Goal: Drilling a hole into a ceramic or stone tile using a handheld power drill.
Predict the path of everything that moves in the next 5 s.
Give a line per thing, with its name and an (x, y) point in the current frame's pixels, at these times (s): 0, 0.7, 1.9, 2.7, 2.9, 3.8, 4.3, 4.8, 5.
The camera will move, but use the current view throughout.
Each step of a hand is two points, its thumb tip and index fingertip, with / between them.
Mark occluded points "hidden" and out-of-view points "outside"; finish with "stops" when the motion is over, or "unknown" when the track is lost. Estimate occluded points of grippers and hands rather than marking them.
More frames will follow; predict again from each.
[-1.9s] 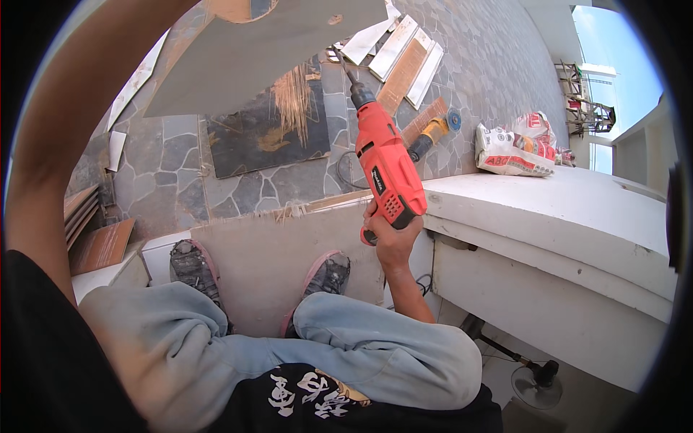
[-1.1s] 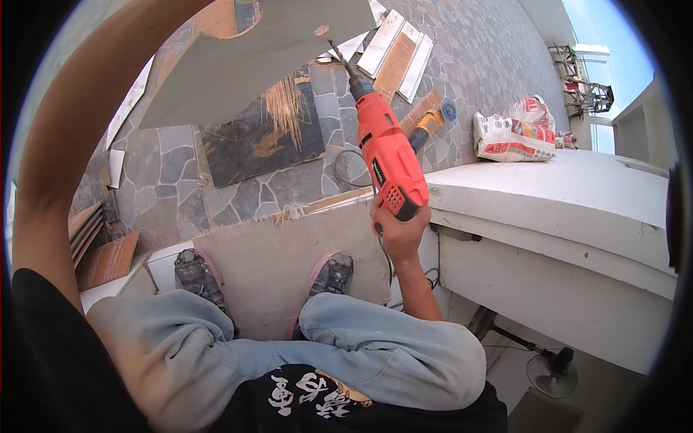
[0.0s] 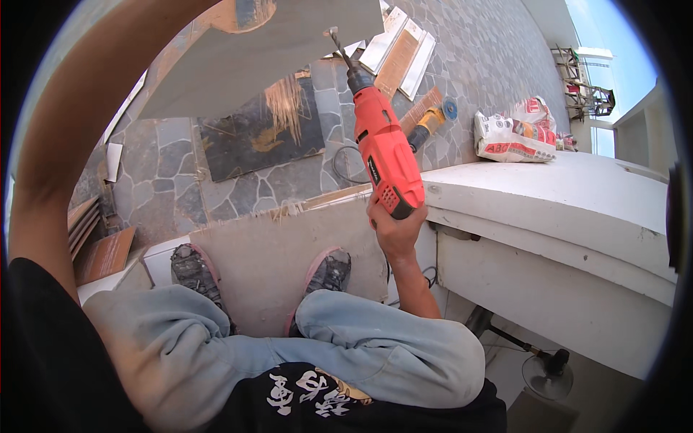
red power drill: (386, 152) (382, 152) (383, 159) (386, 164) (382, 165) (378, 164) (383, 164) (374, 161) (374, 161)
right hand: (375, 205)/(377, 197) (369, 207)/(373, 191) (366, 219)/(366, 210) (366, 219)/(369, 217) (366, 219)/(369, 216) (362, 219)/(365, 214) (365, 225)/(365, 218) (355, 225)/(354, 210) (353, 226)/(352, 211)

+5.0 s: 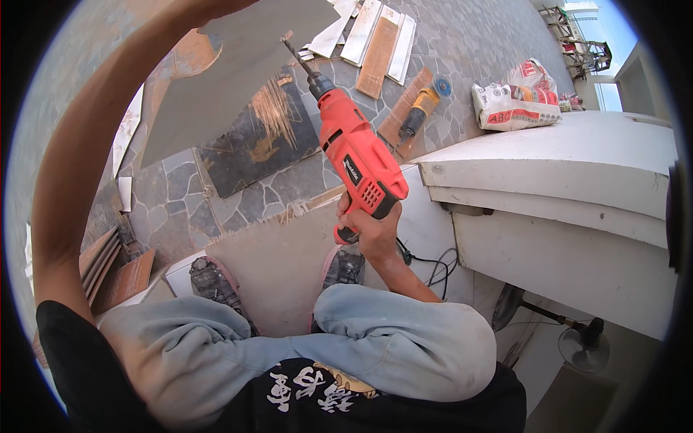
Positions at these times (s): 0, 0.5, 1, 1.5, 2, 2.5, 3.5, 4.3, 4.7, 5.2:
red power drill: (360, 150) (362, 149) (363, 150) (356, 153) (358, 151) (356, 151) (365, 150) (362, 152) (365, 168) (366, 150)
right hand: (350, 216)/(347, 203) (356, 207)/(356, 199) (356, 206)/(357, 199) (354, 205)/(356, 198) (358, 203)/(359, 195) (357, 204)/(362, 182) (358, 205)/(358, 198) (359, 207)/(362, 192) (363, 224)/(364, 210) (364, 208)/(367, 188)

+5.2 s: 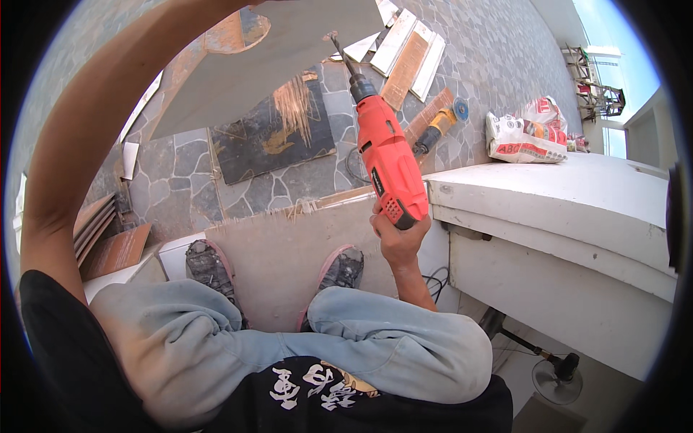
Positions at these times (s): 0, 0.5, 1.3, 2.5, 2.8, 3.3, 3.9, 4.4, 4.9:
red power drill: (389, 160) (387, 163) (384, 165) (386, 167) (384, 168) (389, 172) (390, 168) (390, 166) (378, 176)
left hand: outside outside outside outside (363, 0)/outside outside outside outside outside
right hand: (378, 216)/(384, 197) (376, 217)/(388, 189) (373, 218)/(384, 192) (376, 220)/(389, 192) (373, 222)/(383, 194) (375, 225)/(387, 199) (374, 223)/(379, 203) (374, 221)/(376, 213) (366, 230)/(369, 219)

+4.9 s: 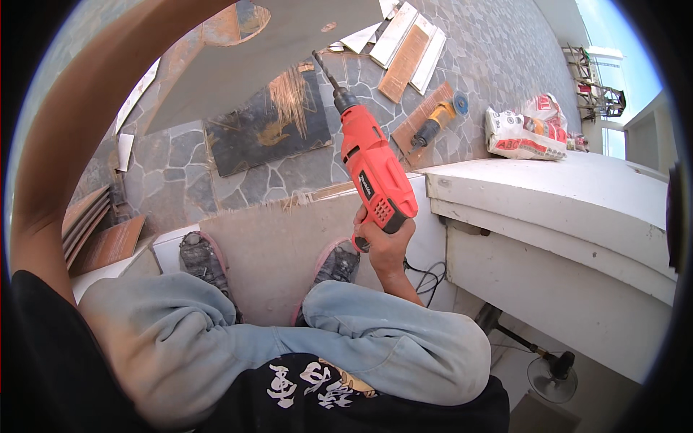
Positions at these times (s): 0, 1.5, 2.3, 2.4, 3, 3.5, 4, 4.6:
red power drill: (376, 167) (384, 159) (380, 162) (379, 168) (388, 154) (379, 154) (376, 156) (382, 157)
grey tile with hole and notch: (266, 54) (266, 52) (262, 50) (254, 47) (258, 48) (265, 51) (267, 52) (272, 54)
right hand: (362, 223)/(366, 211) (367, 213)/(369, 208) (368, 213)/(371, 208) (367, 217)/(370, 210) (374, 211)/(379, 198) (370, 206)/(390, 174) (369, 204)/(384, 180) (365, 212)/(372, 191)

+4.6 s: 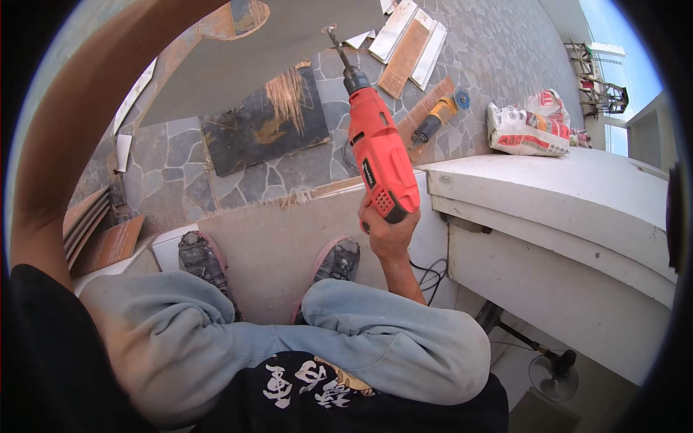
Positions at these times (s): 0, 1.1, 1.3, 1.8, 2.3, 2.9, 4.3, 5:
red power drill: (381, 154) (375, 158) (370, 158) (373, 157) (365, 160) (378, 148) (386, 169) (365, 139)
grey tile with hole and notch: (265, 51) (266, 53) (264, 52) (263, 52) (262, 45) (267, 30) (237, 5) (240, 19)
right hand: (364, 210)/(371, 189) (368, 209)/(382, 185) (365, 208)/(380, 181) (364, 210)/(380, 175) (359, 213)/(367, 187) (361, 211)/(362, 201) (383, 236)/(371, 200) (360, 210)/(354, 174)

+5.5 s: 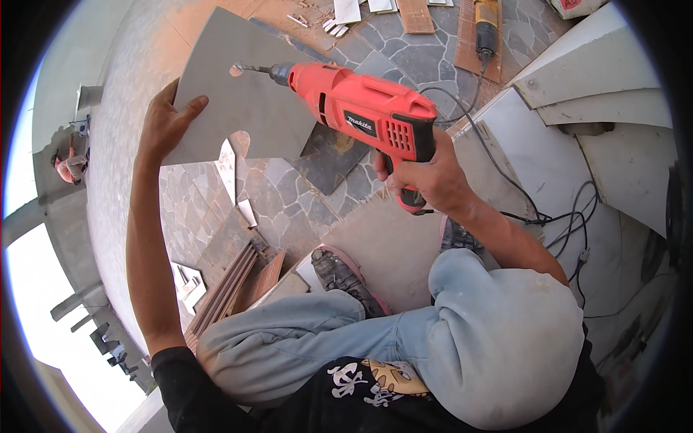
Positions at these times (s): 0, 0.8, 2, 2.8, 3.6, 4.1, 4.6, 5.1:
red power drill: (364, 110) (381, 120) (378, 118) (376, 116) (368, 117) (363, 118) (358, 120) (355, 121)
right hand: (394, 172)/(378, 144) (411, 187)/(401, 175) (417, 197)/(391, 151) (414, 194)/(392, 161) (404, 196)/(388, 167) (397, 202)/(387, 179) (392, 201)/(381, 174) (388, 200)/(378, 168)

